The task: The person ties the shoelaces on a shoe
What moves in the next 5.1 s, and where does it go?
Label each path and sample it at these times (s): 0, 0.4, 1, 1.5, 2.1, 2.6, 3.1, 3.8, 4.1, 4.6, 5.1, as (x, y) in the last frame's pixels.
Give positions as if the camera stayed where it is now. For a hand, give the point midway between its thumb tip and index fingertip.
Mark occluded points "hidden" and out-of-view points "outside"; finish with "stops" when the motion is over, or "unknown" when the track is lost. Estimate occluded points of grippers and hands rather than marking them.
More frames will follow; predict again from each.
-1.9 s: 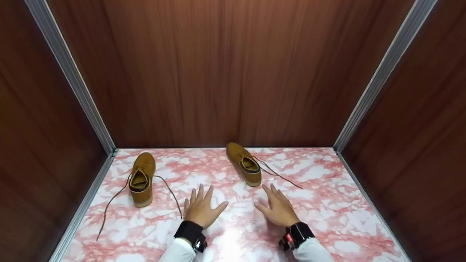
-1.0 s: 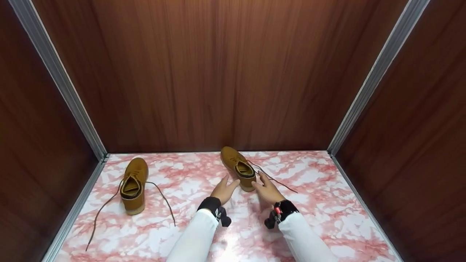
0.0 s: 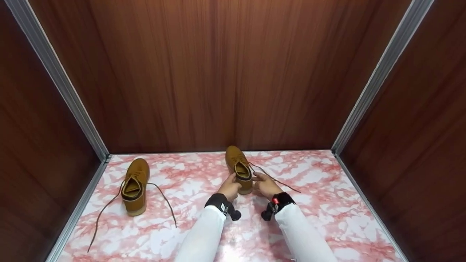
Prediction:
tan lace-up shoe: (240, 170) (241, 175) (242, 185) (239, 195) (238, 209) (238, 213) stops
brown shoelace: (256, 167) (255, 171) (254, 178) (253, 187) (251, 198) (252, 201) (252, 201) (252, 202) (251, 201) (249, 202) (248, 203)
left hand: (242, 177) (238, 177) (242, 189) (239, 199) (235, 213) (235, 218) (235, 206) (235, 197) (235, 197) (239, 190) (232, 183)
right hand: (258, 176) (256, 180) (254, 187) (250, 197) (249, 212) (250, 217) (252, 215) (264, 200) (269, 198) (269, 199) (272, 207)

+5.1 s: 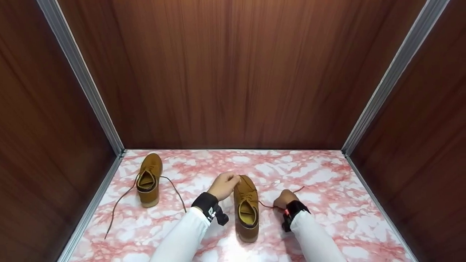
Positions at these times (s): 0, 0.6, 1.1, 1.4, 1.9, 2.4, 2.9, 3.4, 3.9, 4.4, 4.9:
brown shoelace: (257, 199) (258, 198) (260, 194) (261, 189) (259, 188) (259, 187) (257, 186) stops
left hand: (243, 178) (248, 172) (257, 175) (261, 181) (254, 181) (259, 183) (261, 188) (256, 187) stops
right hand: (281, 203) (283, 188) (278, 176) (274, 172) (273, 168) (271, 166) (262, 163) (269, 168) (272, 192) (262, 197) (262, 197)

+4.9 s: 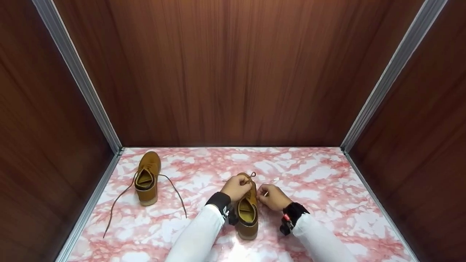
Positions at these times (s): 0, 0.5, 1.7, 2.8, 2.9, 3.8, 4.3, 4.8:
brown shoelace: (254, 186) (254, 184) (254, 181) (251, 178) (251, 178) (246, 182) (243, 187) (244, 190)
left hand: (253, 184) (254, 180) (249, 177) (247, 177) (247, 178) (245, 177) (243, 179) (242, 186)
right hand: (262, 195) (267, 194) (272, 191) (265, 178) (264, 177) (254, 180) (252, 190) (255, 189)

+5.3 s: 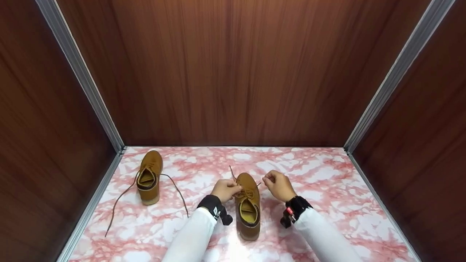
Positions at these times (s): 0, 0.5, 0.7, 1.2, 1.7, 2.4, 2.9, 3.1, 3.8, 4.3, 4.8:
left hand: (244, 187) (244, 188) (244, 188) (244, 186) (247, 181) (246, 178) (243, 172) (241, 169) (235, 169) (231, 169) (228, 174)
right hand: (267, 178) (259, 187) (259, 189) (264, 181) (274, 166) (273, 162) (274, 164) (277, 163) (276, 164) (277, 170) (282, 173)

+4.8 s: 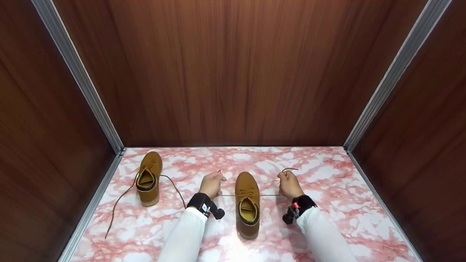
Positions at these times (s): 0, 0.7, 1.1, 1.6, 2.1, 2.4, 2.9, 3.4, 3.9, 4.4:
left hand: (228, 175) (229, 178) (231, 186) (232, 186) (236, 183) (238, 183) (239, 188) stops
right hand: (282, 173) (277, 177) (276, 180) (276, 182) (278, 180) (279, 177) (275, 171) (266, 166) (248, 157) (255, 178)

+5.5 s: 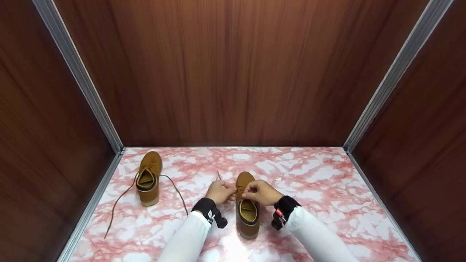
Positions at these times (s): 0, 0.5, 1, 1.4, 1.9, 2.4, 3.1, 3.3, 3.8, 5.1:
left hand: (238, 186) (228, 184) (229, 188) (231, 191) (229, 190) (231, 191) (238, 193) (239, 195) (245, 197) (243, 190)
right hand: (248, 194) (249, 193) (250, 192) (251, 192) (251, 189) (252, 187) (255, 187) stops

